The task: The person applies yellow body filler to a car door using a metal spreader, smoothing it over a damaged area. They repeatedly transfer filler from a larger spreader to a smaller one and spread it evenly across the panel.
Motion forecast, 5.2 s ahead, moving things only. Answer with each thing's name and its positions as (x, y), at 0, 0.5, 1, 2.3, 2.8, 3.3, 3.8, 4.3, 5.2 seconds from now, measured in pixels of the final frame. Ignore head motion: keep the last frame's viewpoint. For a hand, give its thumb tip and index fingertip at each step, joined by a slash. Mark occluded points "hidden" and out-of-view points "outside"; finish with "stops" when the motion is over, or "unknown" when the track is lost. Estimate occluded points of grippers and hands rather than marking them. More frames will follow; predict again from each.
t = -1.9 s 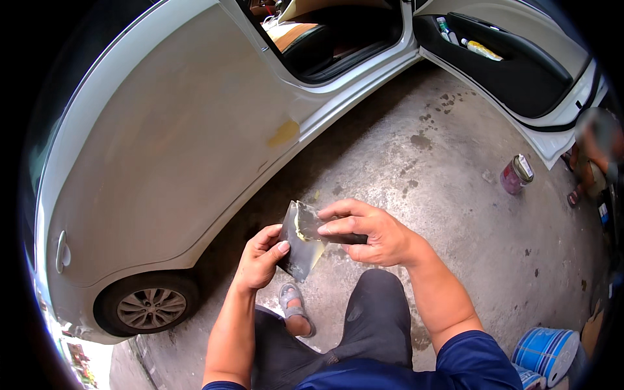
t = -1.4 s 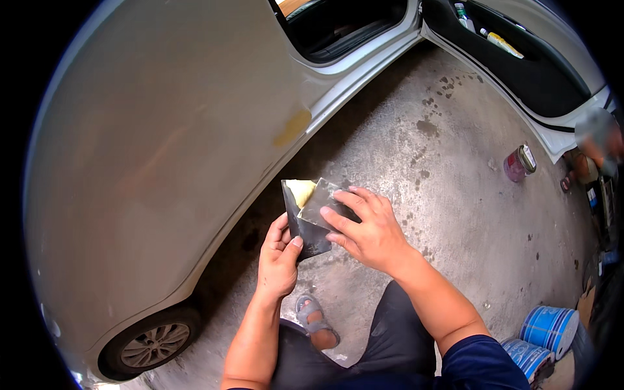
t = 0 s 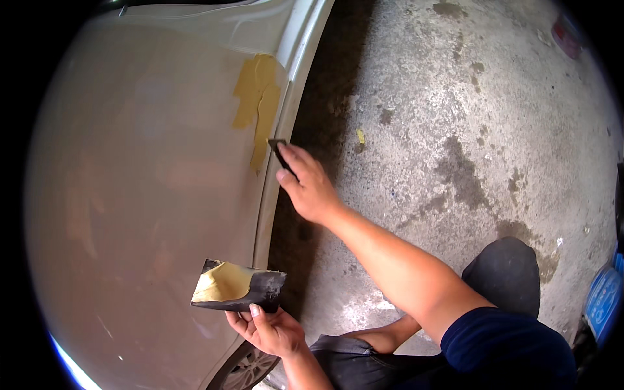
large metal spreader with yellow filler: (239, 287) (237, 290) (231, 303) (235, 291) stops
small dark metal spreader: (282, 158) (256, 187) (257, 184) (266, 157) (283, 113) (286, 91) (280, 78) (280, 102) (268, 160)
left hand: (253, 310)/(227, 295) (251, 311)/(227, 297) (247, 322)/(220, 310) (249, 312)/(222, 298) stops
right hand: (278, 173)/(281, 147) (256, 210)/(257, 180) (254, 201)/(255, 172) (261, 171)/(267, 146) (283, 134)/(285, 115) (286, 113)/(287, 97) (284, 96)/(286, 77) (279, 101)/(282, 89) (268, 175)/(271, 155)

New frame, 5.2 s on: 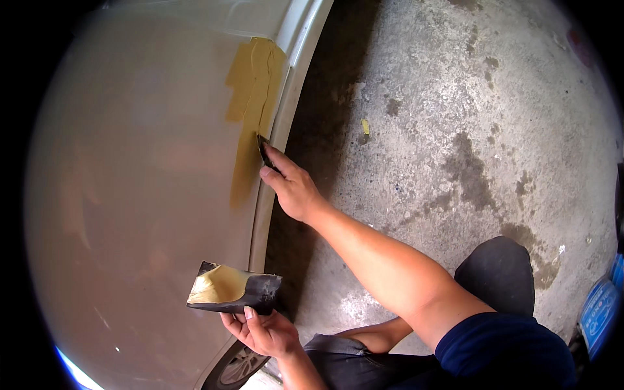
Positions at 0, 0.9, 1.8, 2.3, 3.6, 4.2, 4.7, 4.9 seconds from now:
large metal spreader with yellow filler: (234, 289) (228, 293) (210, 282) (334, 296) (231, 216) (219, 197) (204, 219) (205, 216)
small dark metal spreader: (265, 153) (261, 162) (329, 242) hidden (320, 71) (283, 175) (273, 67) (268, 67)
left hand: (247, 314)/(221, 298) (242, 317)/(217, 302) (234, 311)/(204, 290) (316, 303)/(271, 281) (229, 244)/(210, 220) (227, 240)/(201, 216) (218, 254)/(192, 232) (218, 251)/(192, 230)
right hand: (266, 170)/(269, 147) (254, 177)/(264, 151) (348, 244)/(325, 227) (390, 168)/(348, 110) (319, 96)/(321, 64) (306, 204)/(278, 174) (269, 89)/(277, 59) (263, 87)/(273, 57)

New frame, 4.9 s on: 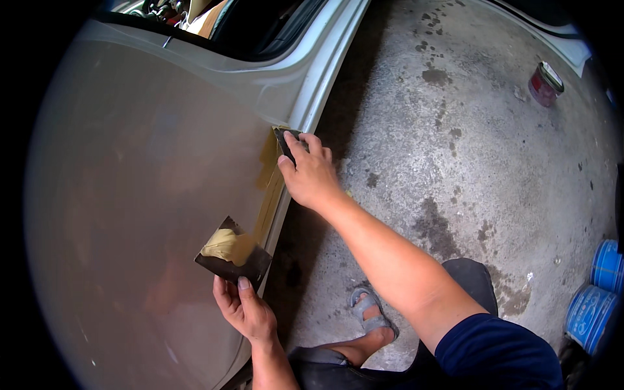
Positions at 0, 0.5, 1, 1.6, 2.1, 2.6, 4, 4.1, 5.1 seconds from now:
large metal spreader with yellow filler: (233, 253) (233, 255) (219, 265) (214, 269) (230, 262) (223, 270) (224, 276) (224, 277) (228, 279)
small dark metal spreader: (288, 144) (286, 144) (275, 176) (267, 212) (288, 260) (294, 138) (291, 144) (290, 145) (275, 254)
left hand: (241, 283)/(220, 263) (241, 283)/(220, 264) (229, 292)/(205, 276) (223, 296)/(199, 281) (231, 287)/(209, 262) (227, 294)/(203, 273) (228, 299)/(202, 279) stops
right hand: (283, 160)/(291, 137) (278, 160)/(286, 135) (268, 195)/(274, 166) (262, 233)/(263, 205) (298, 288)/(278, 266) (286, 155)/(290, 128) (282, 161)/(292, 136) (282, 161)/(291, 136) (282, 286)/(265, 256)

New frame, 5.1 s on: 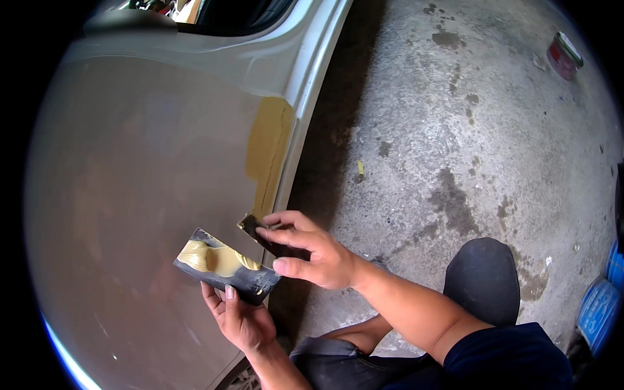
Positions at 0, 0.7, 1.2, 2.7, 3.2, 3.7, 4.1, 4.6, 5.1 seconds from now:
large metal spreader with yellow filler: (226, 267) (223, 269) (222, 279) (230, 288) (220, 295) (221, 300) (221, 299) (222, 293) (223, 290)
small dark metal spreader: (270, 240) (296, 109) (284, 146) (278, 287) (280, 182) (274, 220) (268, 209) (300, 147) (293, 111)
left hand: (228, 291)/(206, 270) (228, 293)/(200, 270) (228, 301)/(200, 281) (232, 309)/(210, 288) (225, 317)/(200, 299) (226, 321)/(201, 304) (226, 321)/(201, 303) (228, 315)/(203, 295) (228, 312)/(203, 293)
right hand: (278, 274)/(260, 242) (290, 126)/(299, 104) (280, 167)/(283, 141) (308, 308)/(276, 292) (278, 207)/(275, 179) (276, 243)/(268, 218) (268, 232)/(262, 207) (292, 168)/(299, 137) (284, 129)/(293, 102)

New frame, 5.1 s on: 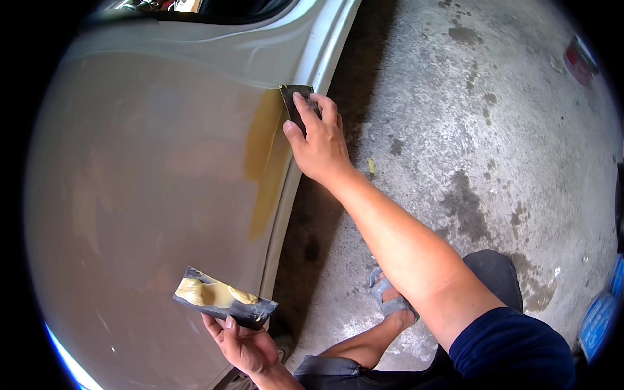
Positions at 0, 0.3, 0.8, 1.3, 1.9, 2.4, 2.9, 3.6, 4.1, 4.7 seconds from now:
small dark metal spreader: (299, 106) (285, 127) (263, 222) (296, 202) (288, 158) (269, 255) (310, 119) (305, 132) (301, 116) (289, 154)
right hand: (289, 127)/(299, 97) (275, 151)/(282, 119) (262, 248)/(258, 217) (296, 223)/(292, 193) (285, 177)/(289, 152) (272, 275)/(267, 250) (307, 133)/(307, 116) (306, 138)/(305, 127) (307, 133)/(305, 117) (294, 166)/(292, 155)

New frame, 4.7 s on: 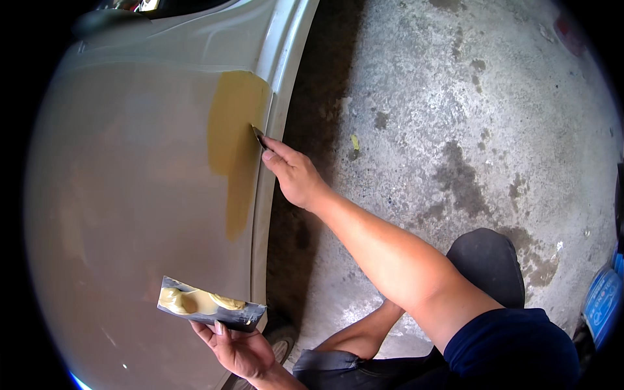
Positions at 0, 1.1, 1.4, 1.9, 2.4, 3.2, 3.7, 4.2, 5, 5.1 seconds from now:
large metal spreader with yellow filler: (210, 304) (205, 293) (187, 293) (195, 302) (195, 297) (191, 318) (196, 304) (198, 308) (214, 305) (207, 301)
small dark metal spreader: (260, 139) (273, 259) (255, 277) (278, 98) (262, 107) (244, 249) (267, 218) (259, 116) (262, 306) (264, 284)
left hand: (220, 328)/(191, 305) (213, 321)/(184, 298) (211, 322)/(181, 306) (209, 328)/(177, 313) (209, 322)/(178, 304) (202, 343)/(173, 326) (204, 331)/(176, 309) (207, 335)/(179, 314) (215, 331)/(192, 308) (211, 327)/(189, 305)
right hand: (266, 152)/(265, 139) (281, 285)/(266, 262) (284, 308)/(263, 292) (280, 108)/(280, 95) (264, 120)/(268, 103) (245, 266)/(244, 239) (271, 238)/(266, 212) (254, 138)/(261, 110) (294, 325)/(258, 313) (285, 312)/(262, 293)

